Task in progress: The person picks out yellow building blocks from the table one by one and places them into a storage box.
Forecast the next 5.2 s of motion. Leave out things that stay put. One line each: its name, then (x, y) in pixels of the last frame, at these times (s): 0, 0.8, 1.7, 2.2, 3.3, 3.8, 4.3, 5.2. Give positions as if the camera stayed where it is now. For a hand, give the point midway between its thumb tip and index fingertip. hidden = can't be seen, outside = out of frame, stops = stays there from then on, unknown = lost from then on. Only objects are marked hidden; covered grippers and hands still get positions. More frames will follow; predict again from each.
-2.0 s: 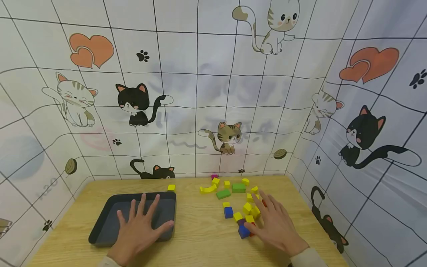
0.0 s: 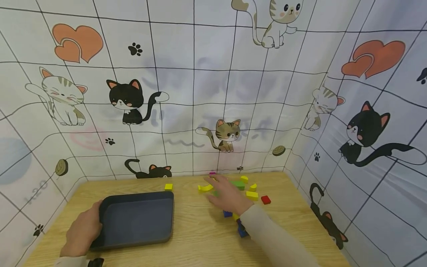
yellow cube block: (168, 187) (168, 187) (175, 192) (168, 191) (151, 221) stops
right hand: (208, 187) (174, 189) (177, 195) (168, 193) (152, 213) (176, 191) (202, 180) (214, 180)

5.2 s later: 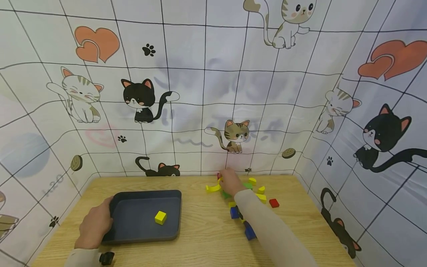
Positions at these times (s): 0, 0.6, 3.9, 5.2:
yellow cube block: (220, 181) (220, 180) (172, 225) (172, 225)
right hand: (222, 180) (221, 179) (208, 187) (211, 190)

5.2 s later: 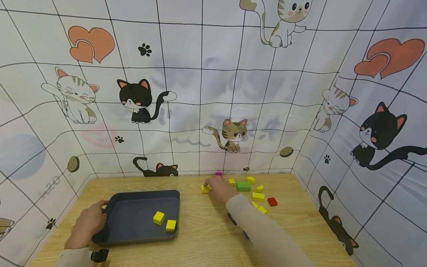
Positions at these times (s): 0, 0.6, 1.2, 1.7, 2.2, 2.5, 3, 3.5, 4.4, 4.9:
yellow arch block: (206, 189) (193, 187) (171, 194) (160, 204) (162, 209) (165, 211) stops
right hand: (210, 189) (196, 189) (174, 196) (164, 205) (164, 207) (170, 201) (196, 187) (219, 182) (229, 183) (228, 183)

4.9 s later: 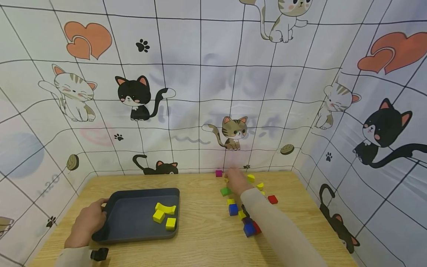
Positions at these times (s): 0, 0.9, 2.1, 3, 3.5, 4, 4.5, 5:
small yellow cube block: (227, 180) (209, 180) (168, 197) stops
right hand: (228, 181) (208, 182) (169, 199) (186, 188) (211, 181) (238, 177) (253, 179) (253, 181)

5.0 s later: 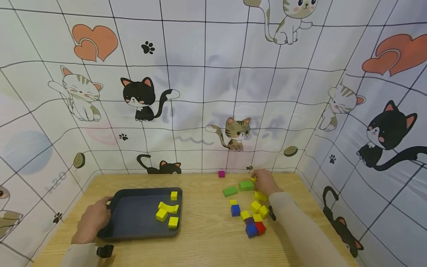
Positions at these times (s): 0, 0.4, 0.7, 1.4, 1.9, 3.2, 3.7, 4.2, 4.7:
yellow half-round block: (254, 179) (254, 179) (253, 179) (226, 184) (186, 202) (160, 226) stops
right hand: (255, 181) (256, 181) (255, 179) (227, 186) (188, 204) (171, 222) (208, 203) (252, 188) (261, 196)

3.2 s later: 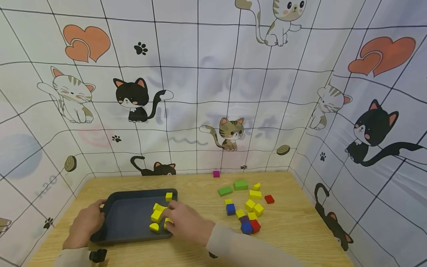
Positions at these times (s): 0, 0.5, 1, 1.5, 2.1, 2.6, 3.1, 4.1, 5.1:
yellow rectangular block: (256, 194) (256, 194) (255, 194) (254, 193) (253, 193) (252, 190) (234, 190) (179, 210) (146, 228)
right hand: (167, 222) (204, 203) (246, 187) (255, 195) (258, 195) (254, 191) (236, 192) (180, 212) (149, 230)

